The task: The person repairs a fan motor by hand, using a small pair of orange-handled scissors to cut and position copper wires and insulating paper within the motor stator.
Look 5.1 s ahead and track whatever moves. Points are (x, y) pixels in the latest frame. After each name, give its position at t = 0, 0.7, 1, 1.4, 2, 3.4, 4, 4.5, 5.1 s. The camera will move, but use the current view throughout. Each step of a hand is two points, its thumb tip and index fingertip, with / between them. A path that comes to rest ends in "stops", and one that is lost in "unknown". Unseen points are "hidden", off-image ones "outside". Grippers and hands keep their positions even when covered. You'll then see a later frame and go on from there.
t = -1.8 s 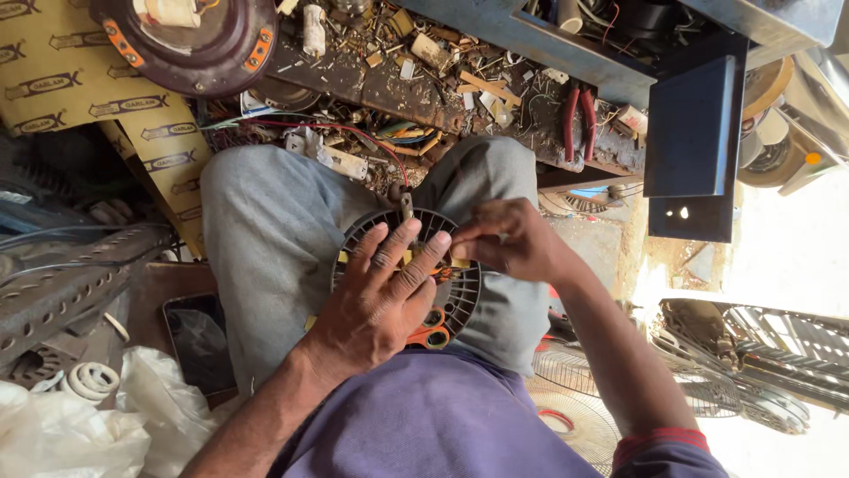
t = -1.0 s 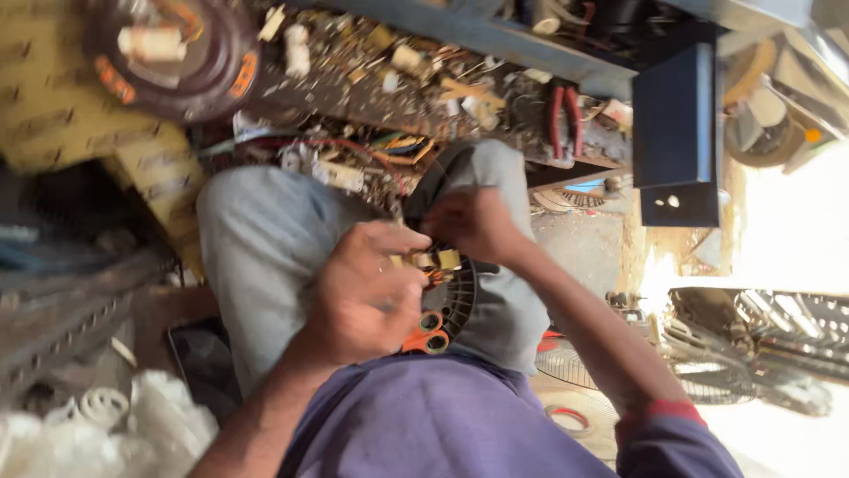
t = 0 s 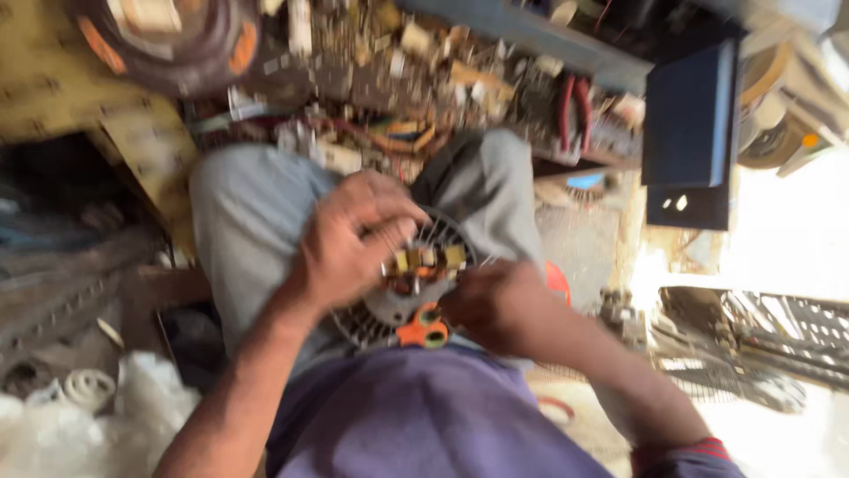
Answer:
thin copper wire: hidden hidden (430, 174) hidden hidden hidden (442, 196) (435, 189) (426, 182)
left hand: (412, 251)/(419, 250) (429, 279)/(438, 262) (435, 205)/(420, 199) (420, 292)/(418, 286) (427, 289)/(428, 282) (410, 232)/(414, 224) (417, 255)/(421, 226) (424, 279)/(434, 259) (430, 293)/(430, 274)
right hand: (455, 307)/(458, 305) (484, 280)/(483, 276) (447, 171)/(435, 171) (453, 237)/(453, 229) (467, 238)/(465, 229) (435, 203)/(433, 195) (441, 196)/(439, 189) (458, 232)/(456, 228) (480, 241)/(473, 236)

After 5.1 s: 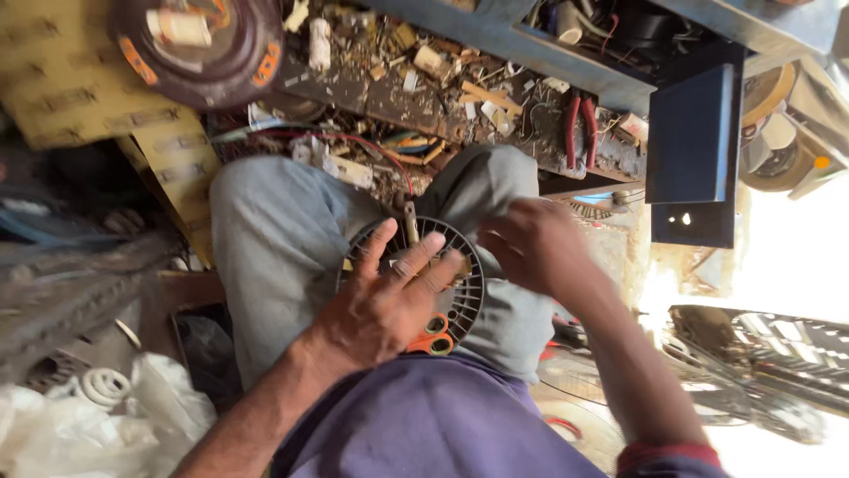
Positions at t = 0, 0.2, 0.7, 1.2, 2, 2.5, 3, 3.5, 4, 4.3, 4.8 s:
fan motor stator with copper coils: (414, 267) (420, 273) (429, 269) (426, 260) (429, 260) (421, 264) (420, 270) (413, 277) (425, 280) (423, 275) (416, 270)
thin copper wire: (434, 185) (431, 182) hidden hidden hidden hidden (438, 296) (440, 301) (442, 307) (444, 310) (439, 224)
left hand: (436, 292)/(436, 274) (431, 229)/(424, 230) (431, 292)/(430, 283) (433, 272)/(444, 279) (430, 277)/(423, 274) (443, 289)/(444, 276) (425, 242)/(426, 235) (424, 233)/(412, 222) (433, 231)/(423, 233) (418, 244)/(425, 242) (428, 233)/(425, 222)
right hand: (486, 244)/(479, 239) (440, 186)/(436, 189) (454, 225)/(447, 216) (485, 288)/(478, 283) (442, 220)/(438, 215) (495, 268)/(488, 266) (451, 309)/(465, 305) (441, 236)/(433, 236) (448, 197)/(445, 198) (456, 326)/(452, 320) (433, 239)/(447, 230)

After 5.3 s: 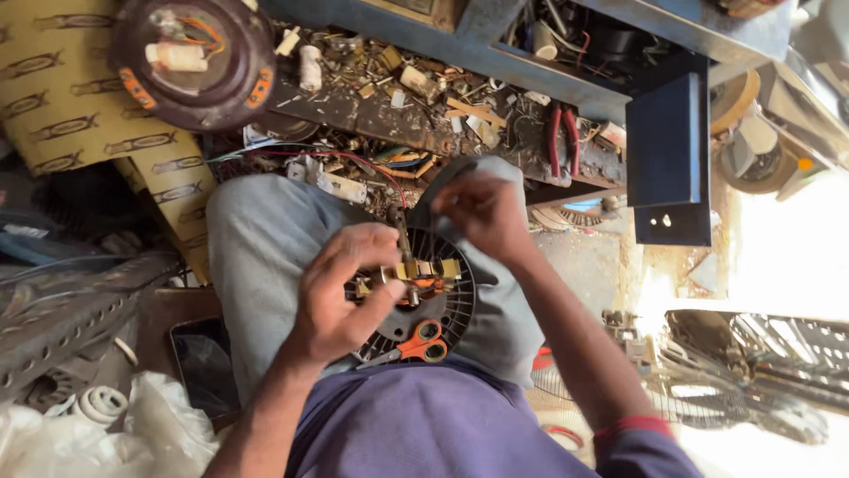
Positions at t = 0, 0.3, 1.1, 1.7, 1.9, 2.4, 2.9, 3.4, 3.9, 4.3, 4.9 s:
fan motor stator with copper coils: (411, 276) (408, 270) (415, 276) (418, 286) (419, 284) (418, 290) (414, 279) (433, 282) (423, 284) (415, 290) (416, 283)
thin copper wire: (432, 204) (435, 222) hidden hidden hidden hidden (422, 210) (452, 266) (439, 228) (429, 198) (427, 186)
left hand: (392, 282)/(389, 257) (407, 282)/(394, 240) (418, 256)/(407, 226) (410, 256)/(391, 220) (395, 290)/(374, 255) (400, 296)/(379, 243) (402, 293)/(389, 248) (430, 293)/(428, 285) (410, 253)/(417, 244) (433, 243)/(415, 237) (431, 226)/(415, 222)
right hand: (440, 225)/(439, 219) (460, 203)/(458, 207) (459, 236)/(427, 243) (479, 253)/(438, 248) (482, 252)/(440, 245) (488, 266)/(447, 253) (431, 294)/(430, 264) (462, 278)/(457, 264) (465, 353)/(464, 353) (442, 209)/(437, 206) (439, 210)/(440, 206)

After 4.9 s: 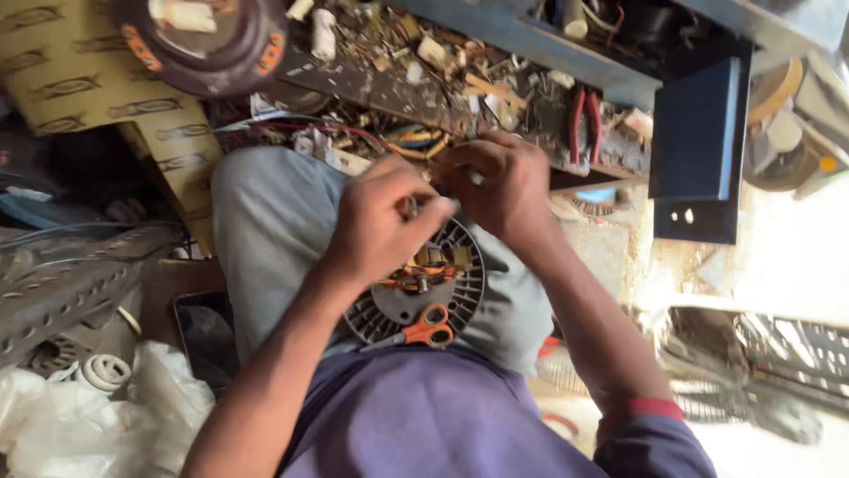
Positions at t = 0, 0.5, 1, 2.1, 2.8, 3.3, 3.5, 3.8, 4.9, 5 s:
left hand: (438, 209)/(423, 204) (427, 263)/(428, 258) (434, 291)/(435, 277) (420, 258)/(428, 260) (438, 296)/(434, 290) (417, 251)/(416, 253) (433, 271)/(434, 266) (401, 239)/(407, 233) (442, 227)/(424, 214) (409, 233)/(412, 228)
right hand: (447, 193)/(448, 189) (435, 211)/(432, 201) (476, 232)/(476, 229) (470, 295)/(460, 294) (475, 248)/(473, 242) (471, 323)/(453, 318) (442, 217)/(434, 207) (437, 312)/(437, 302) (452, 222)/(442, 216) (443, 303)/(450, 296)

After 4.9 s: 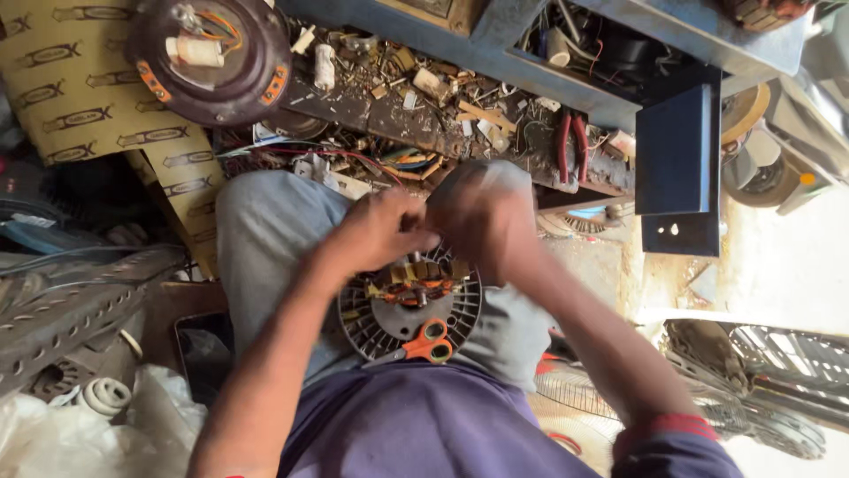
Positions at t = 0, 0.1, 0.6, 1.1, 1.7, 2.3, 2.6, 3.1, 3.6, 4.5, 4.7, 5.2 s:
thin copper wire: hidden hidden (446, 245) (429, 195) (435, 192) (439, 194) hidden hidden hidden hidden hidden hidden
left hand: (441, 237)/(424, 225) (410, 242)/(413, 237) (435, 256)/(413, 245) (429, 222)/(422, 224) (435, 225)/(424, 219) (437, 239)/(433, 235) (415, 249)/(427, 248) (408, 252)/(413, 244) (445, 235)/(421, 230) (424, 280)/(431, 267) (433, 271)/(433, 266) (439, 300)/(439, 291)
right hand: (451, 233)/(442, 227) (443, 311)/(450, 304) (428, 247)/(437, 244) (447, 194)/(440, 193) (443, 208)/(446, 202) (449, 204)/(441, 203) (470, 320)/(460, 313) (448, 312)/(449, 307) (447, 218)/(447, 212) (492, 281)/(490, 277) (446, 213)/(440, 208) (460, 236)/(459, 229)

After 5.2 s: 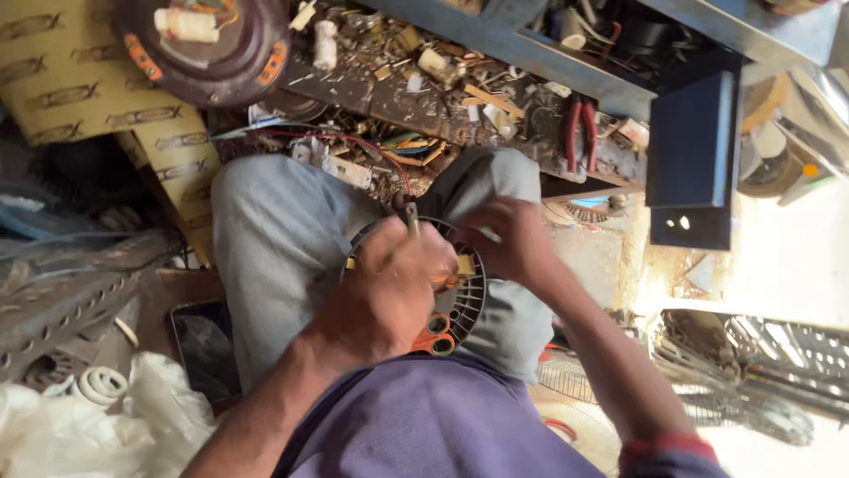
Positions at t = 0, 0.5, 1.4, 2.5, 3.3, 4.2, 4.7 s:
fan motor stator with copper coils: (419, 268) (416, 264) (422, 278) (414, 271) (420, 292) (419, 276) (414, 275)
thin copper wire: hidden hidden hidden (470, 278) (424, 204) (432, 225) (436, 238)
left hand: (443, 300)/(443, 291) (427, 264)/(423, 249) (419, 222)/(418, 217) (439, 306)/(444, 284) (431, 248)/(418, 238) (421, 251)/(425, 242) (422, 233)/(414, 221)
right hand: (462, 233)/(461, 226) (484, 302)/(514, 310) (439, 212)/(439, 205) (481, 287)/(480, 277) (436, 202)/(434, 199) (459, 328)/(468, 329) (427, 244)/(432, 240)

